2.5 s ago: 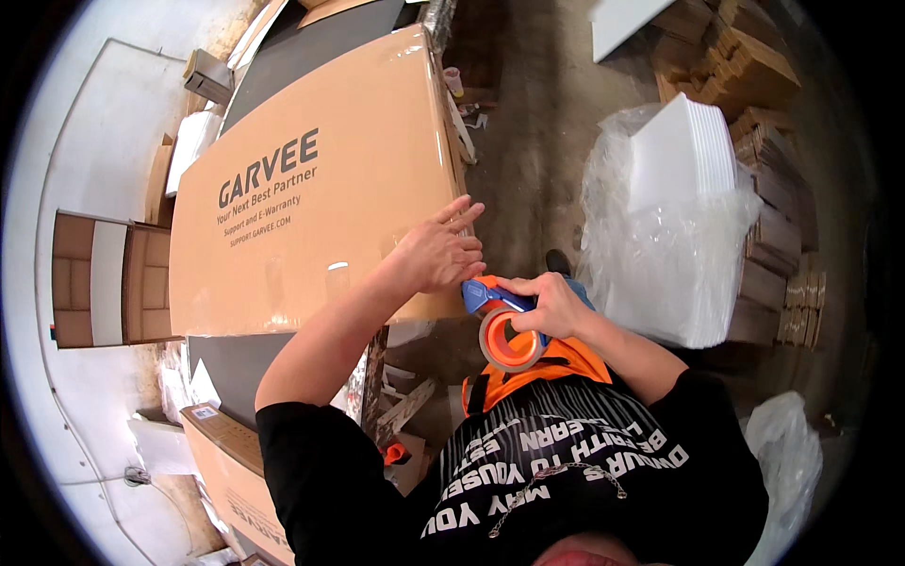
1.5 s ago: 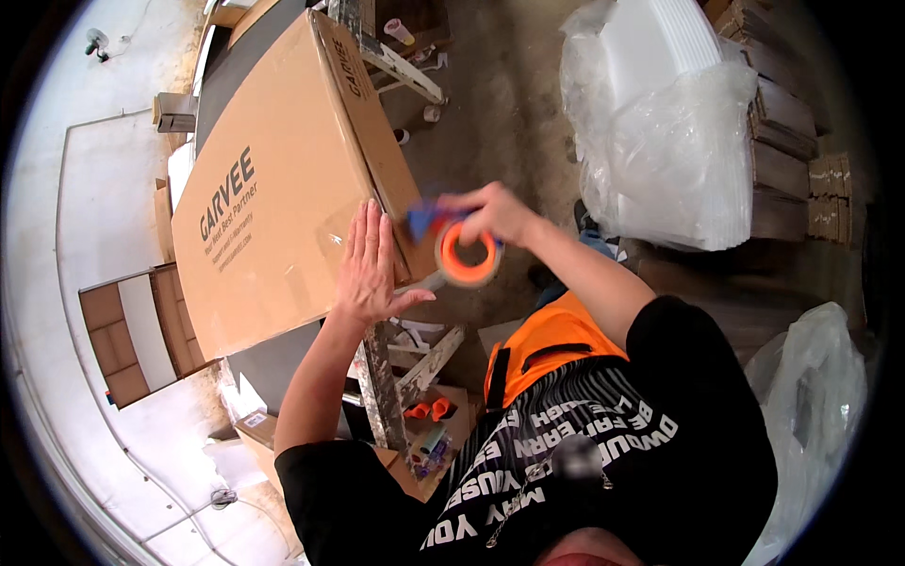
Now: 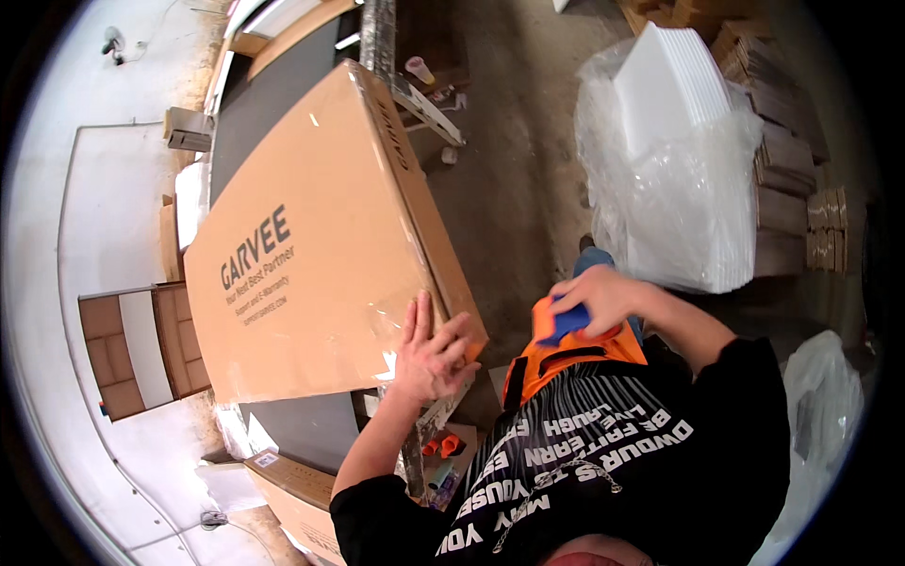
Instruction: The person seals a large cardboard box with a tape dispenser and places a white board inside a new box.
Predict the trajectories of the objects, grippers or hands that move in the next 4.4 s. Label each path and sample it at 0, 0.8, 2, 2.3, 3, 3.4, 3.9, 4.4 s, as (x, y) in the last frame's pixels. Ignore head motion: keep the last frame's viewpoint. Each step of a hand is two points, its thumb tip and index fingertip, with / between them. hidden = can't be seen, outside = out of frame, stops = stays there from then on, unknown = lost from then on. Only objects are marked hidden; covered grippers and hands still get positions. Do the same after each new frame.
blue and orange tape dispenser: (568, 325) (505, 63) (409, 82) (394, 120) (409, 106) (364, 124) (296, 103) (262, 217)
large GARVEE cardboard box: (325, 255) (325, 255) (325, 255) (325, 255) (325, 255) (321, 294) (296, 272) (258, 267)
left hand: (476, 367)/(464, 343) (386, 113)/(354, 94) (393, 136)/(335, 135) (387, 135)/(335, 139) (378, 136)/(332, 145) (385, 381)/(366, 399) (426, 326)/(438, 322) (337, 173)/(325, 216)
right hand: (590, 323)/(560, 302) (514, 63)/(501, 50) (411, 81)/(385, 97) (396, 108)/(374, 131) (425, 100)/(398, 99) (370, 113)/(349, 111) (292, 95)/(283, 107) (246, 206)/(247, 216)

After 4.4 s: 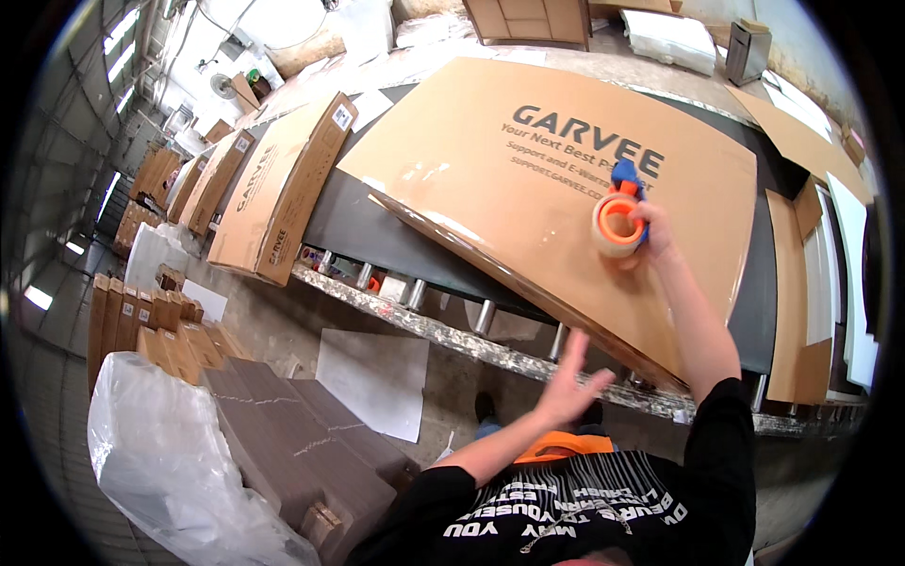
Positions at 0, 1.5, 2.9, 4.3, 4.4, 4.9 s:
blue and orange tape dispenser: (621, 215) (579, 253) stops
large GARVEE cardboard box: (559, 198) (592, 169) (566, 202) (536, 248) stops
left hand: (605, 376)/(576, 329) (472, 324)/(472, 319) (427, 132)/(422, 144) (457, 385)/(478, 345) (458, 380)/(482, 340) (521, 422)/(576, 384)
right hand: (636, 212)/(628, 196) (725, 161)/(724, 156) (521, 312)/(565, 336) (606, 465)/(616, 443) (602, 474)/(597, 452) (634, 413)/(632, 397)

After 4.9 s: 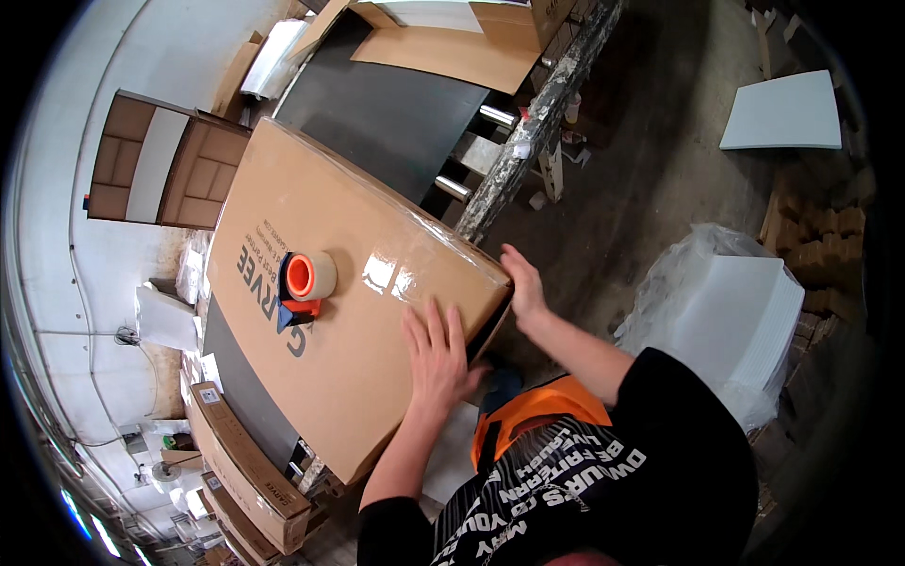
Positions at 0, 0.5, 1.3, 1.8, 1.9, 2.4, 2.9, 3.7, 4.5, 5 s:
blue and orange tape dispenser: (303, 286) (303, 286) (364, 255) (399, 296) (404, 288) (558, 316) (516, 385) (387, 468) (530, 303) (452, 418)
left hand: (479, 369)/(446, 312) (477, 358)/(464, 302) (485, 336)/(464, 282) (469, 327)/(433, 282) (467, 326)/(426, 284) (470, 328)/(462, 277) (446, 376)/(426, 342) (382, 449)/(352, 435) (368, 467)/(342, 452) (479, 388)/(499, 362)
right hand: (508, 250)/(503, 244) (456, 317)/(452, 244) (386, 236)/(374, 214) (431, 256)/(396, 205) (438, 275)/(428, 236) (529, 337)/(529, 323) (525, 381)/(527, 353) (405, 474)/(408, 460) (555, 289)/(542, 278) (460, 411)/(468, 374)

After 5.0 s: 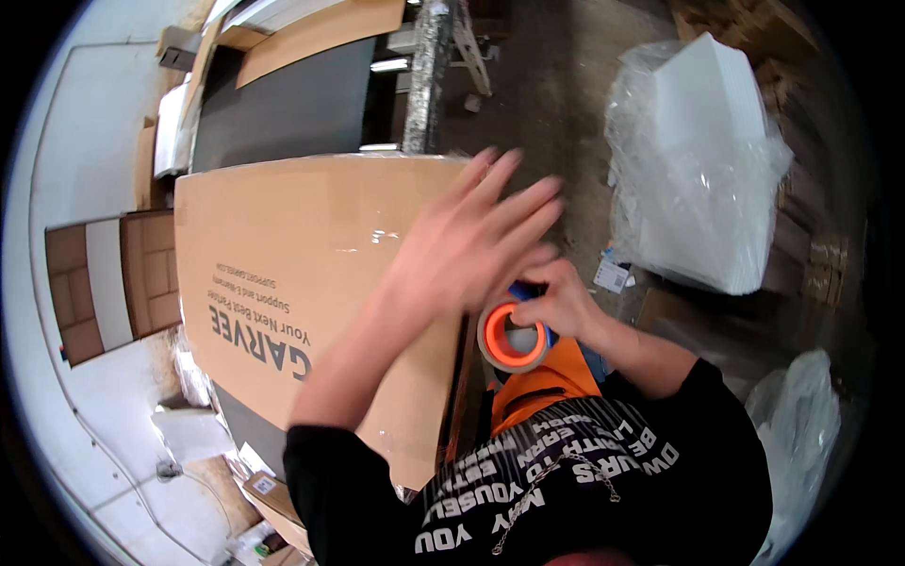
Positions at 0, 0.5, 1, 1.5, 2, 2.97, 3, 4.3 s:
blue and orange tape dispenser: (515, 328) (469, 445) (431, 487) (489, 449) (400, 471) (449, 487) (464, 484) (504, 231)
left hand: (527, 262)/(532, 214) (473, 332)/(466, 310) (447, 465)/(454, 447) (439, 465)/(436, 440) (438, 473)/(435, 450) (441, 470)/(445, 462) (443, 472)/(447, 463) (508, 259)/(413, 217)
right hand: (519, 315)/(503, 271) (477, 444)/(475, 401) (429, 493)/(432, 467) (489, 458)/(486, 427) (410, 483)/(397, 465) (466, 492)/(449, 487) (480, 487)/(463, 480) (502, 225)/(464, 233)

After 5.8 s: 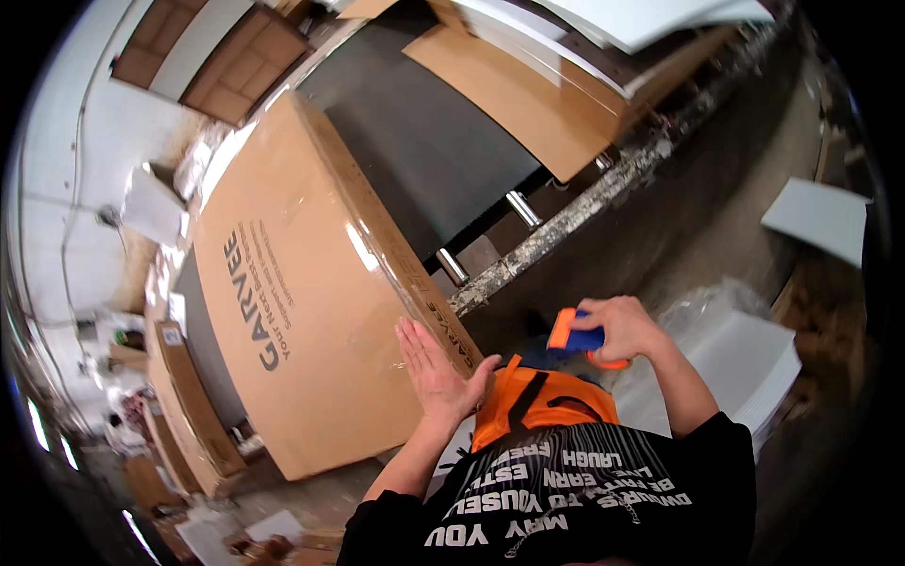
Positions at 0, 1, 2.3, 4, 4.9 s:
blue and orange tape dispenser: (585, 337) (358, 199) (717, 183) (806, 174) (835, 190)
large GARVEE cardboard box: (318, 290) (302, 288) (310, 217) stops
left hand: (496, 356)/(417, 315) (420, 290)/(359, 299) (557, 74)/(532, 85) unknown
right hand: (591, 351)/(574, 324) (398, 201)/(392, 203) (685, 219)/(690, 183) (784, 201)/(781, 181) (820, 210)/(825, 209)

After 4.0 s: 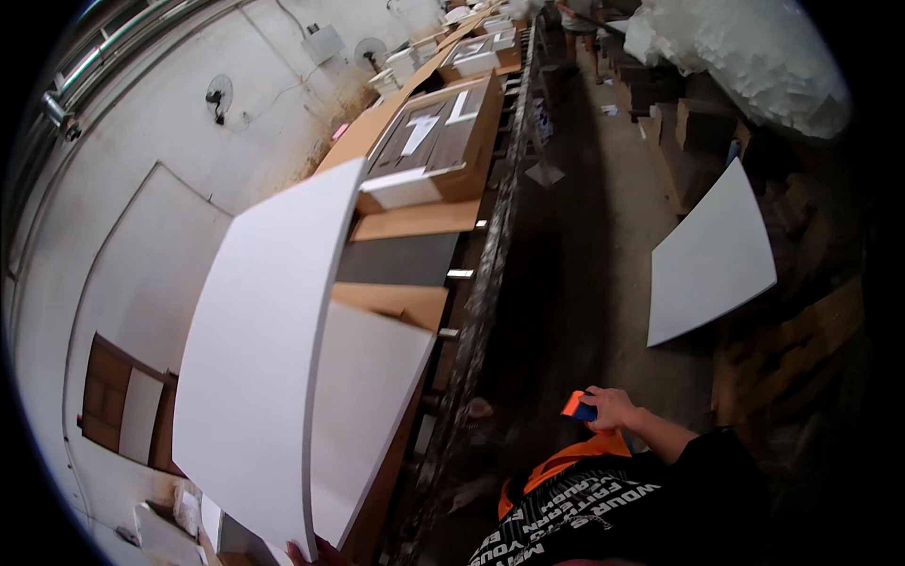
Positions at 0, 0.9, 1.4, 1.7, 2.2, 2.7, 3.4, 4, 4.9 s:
blue and orange tape dispenser: (583, 409) (662, 334) (501, 235) (428, 266) (413, 262) stops
white foam board: (361, 403) (361, 403) (361, 403) (361, 403) (290, 436) (246, 455) (299, 449) (310, 439) (324, 430)
right hand: (590, 428)/(582, 401) (659, 349)/(670, 328) (510, 235)/(504, 220) (432, 262)/(431, 248) (428, 338)/(415, 322) (355, 302)/(354, 277) (381, 331)/(380, 300) (382, 356)/(380, 324) (384, 402)/(365, 375)

